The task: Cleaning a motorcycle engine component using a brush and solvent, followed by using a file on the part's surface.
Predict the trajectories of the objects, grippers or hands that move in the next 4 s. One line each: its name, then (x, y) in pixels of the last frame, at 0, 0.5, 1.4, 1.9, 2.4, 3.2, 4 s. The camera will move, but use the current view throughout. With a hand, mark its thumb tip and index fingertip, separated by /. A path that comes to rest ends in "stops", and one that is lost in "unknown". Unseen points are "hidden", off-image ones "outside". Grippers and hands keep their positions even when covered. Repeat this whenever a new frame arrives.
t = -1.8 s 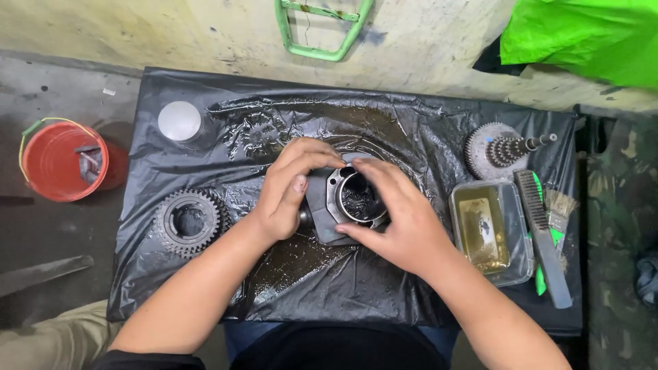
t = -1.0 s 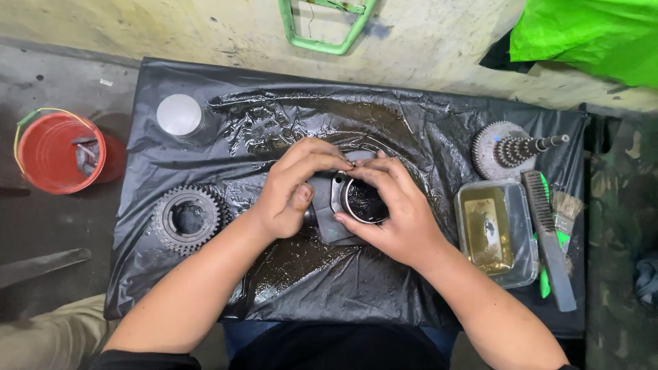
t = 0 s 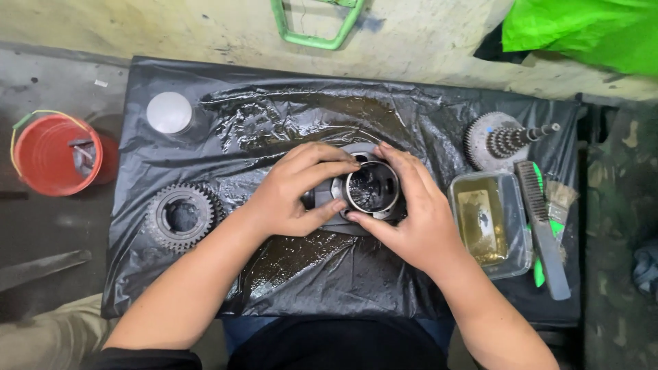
green-handled paintbrush: (555, 228) (555, 228) (555, 228) (555, 228) (556, 231) (564, 230) (580, 226)
left hand: (345, 203)/(355, 170) (367, 214)/(374, 167) (368, 214)/(378, 164) (366, 219)/(371, 166) stops
right hand: (351, 212)/(380, 149) (383, 223)/(397, 188) (414, 231)/(413, 226) (543, 206)/(544, 197) (558, 231)/(561, 238) (567, 218)/(577, 238) (614, 241)/(603, 229)

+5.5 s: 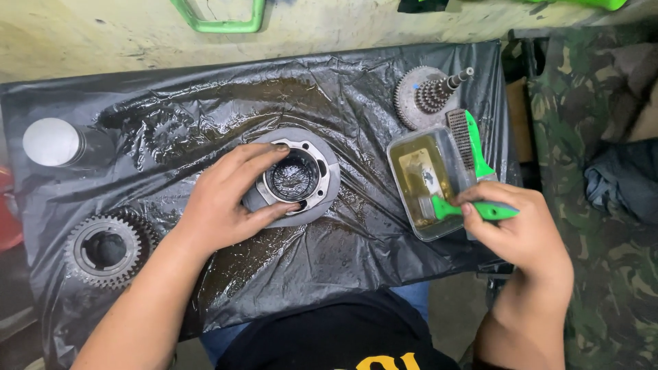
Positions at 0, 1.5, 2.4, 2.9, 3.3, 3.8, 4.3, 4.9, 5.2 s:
green-handled paintbrush: (455, 210) (470, 176) (453, 181) (447, 183) (441, 193) (462, 198) (449, 164) (454, 209) (443, 168)
right hand: (462, 207)/(459, 206) (475, 174)/(478, 180) (462, 175)/(463, 181) (456, 178)/(457, 183) (452, 174)/(460, 194) (467, 177)/(485, 204) (456, 156)/(456, 162) (460, 187)/(474, 209) (455, 157)/(454, 163)

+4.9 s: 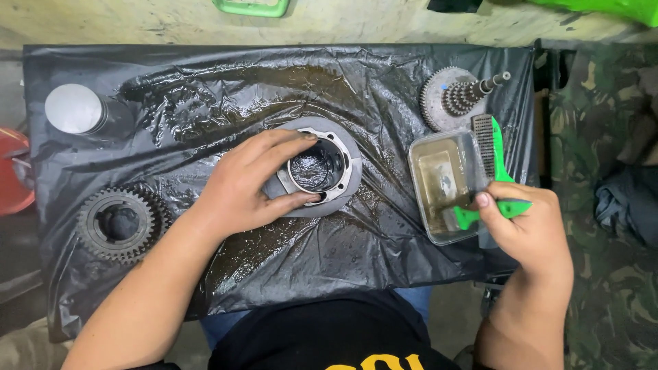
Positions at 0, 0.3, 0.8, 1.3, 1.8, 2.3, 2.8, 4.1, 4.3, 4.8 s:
green-handled paintbrush: (475, 215) (467, 173) (484, 202) (465, 166) (509, 189) (544, 197) (581, 193) (497, 184) (496, 183) (499, 189)
left hand: (315, 201)/(311, 144) (314, 201)/(311, 143) (315, 199)/(311, 143) (316, 200)/(312, 143) (313, 200)/(311, 143) (310, 199)/(310, 143) (297, 185)/(310, 141) (284, 143)/(325, 125) (272, 136)/(299, 117) (195, 137)/(282, 103)
right hand: (483, 193)/(494, 217) (481, 162)/(478, 169) (494, 179)/(510, 212) (471, 159)/(475, 163) (536, 174)/(523, 186) (611, 206)/(580, 206) outside/(617, 216) (514, 170)/(509, 185) (519, 169)/(512, 181) (518, 170)/(516, 182)

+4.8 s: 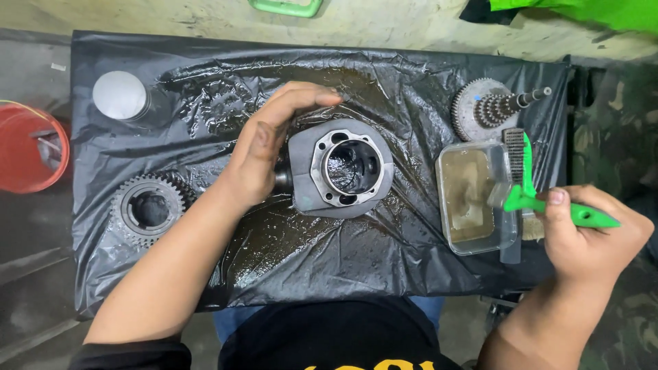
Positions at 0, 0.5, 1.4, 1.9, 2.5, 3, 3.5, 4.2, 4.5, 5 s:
green-handled paintbrush: (534, 203) (536, 211) (532, 204) (542, 194) (460, 238) (352, 264) (370, 248) (431, 233) (456, 233) (386, 247)
left hand: (259, 131)/(333, 102) (227, 118)/(324, 98) (290, 124)/(349, 109) (301, 129)/(355, 116) (295, 129)/(351, 116) stops
right hand: (556, 186)/(551, 198) (561, 189)/(555, 213) (553, 188)/(550, 194) (575, 198)/(562, 197) (475, 272)/(488, 241) (336, 311)/(364, 275) (361, 270)/(384, 256) (435, 239)/(451, 236) (479, 241)/(486, 228) (377, 269)/(397, 252)

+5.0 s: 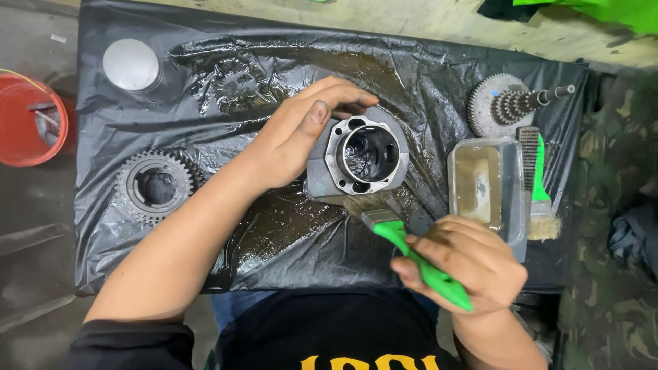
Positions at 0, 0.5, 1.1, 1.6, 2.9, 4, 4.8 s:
green-handled paintbrush: (399, 238) (353, 232) (453, 218) (355, 231) (469, 153) (435, 226) (474, 154)
left hand: (320, 108)/(373, 102) (318, 108)/(371, 104) (315, 108)/(371, 104) (317, 107)/(372, 103) (315, 104)/(370, 103) (315, 107)/(370, 103) (296, 86)/(343, 59)
right hand: (389, 260)/(410, 244) (339, 266)/(366, 231) (470, 215)/(483, 218) (344, 253)/(366, 232) (487, 151)/(492, 154) (452, 228)/(458, 227) (502, 145)/(504, 145)

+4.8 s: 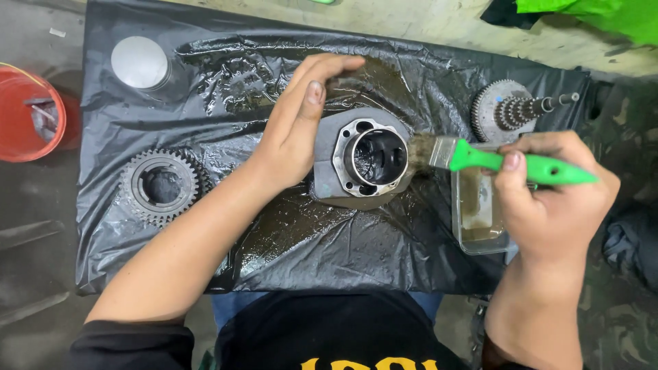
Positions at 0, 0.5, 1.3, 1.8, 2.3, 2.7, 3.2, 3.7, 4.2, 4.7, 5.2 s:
green-handled paintbrush: (483, 158) (420, 107) (335, 189) (379, 239) (454, 224) (465, 201) (465, 177) (480, 153) (394, 120) (358, 111) (317, 160)
left hand: (315, 88)/(358, 62) (255, 94)/(310, 38) (231, 54)/(287, 54) (240, 60)/(296, 66) (253, 66)/(296, 71) (273, 74)/(317, 77) (271, 73)/(320, 76) (269, 74)/(318, 77) (233, 61)/(282, 38) (244, 66)/(296, 47) (222, 50)/(286, 41)
right hand: (512, 150)/(514, 150) (431, 97)/(437, 96) (338, 229)/(338, 210) (389, 274)/(389, 258) (481, 255)/(482, 236) (493, 226)/(495, 210) (494, 201)/(492, 188) (513, 166)/(512, 150) (420, 118)/(423, 109) (381, 115)/(360, 101) (342, 167)/(320, 154)

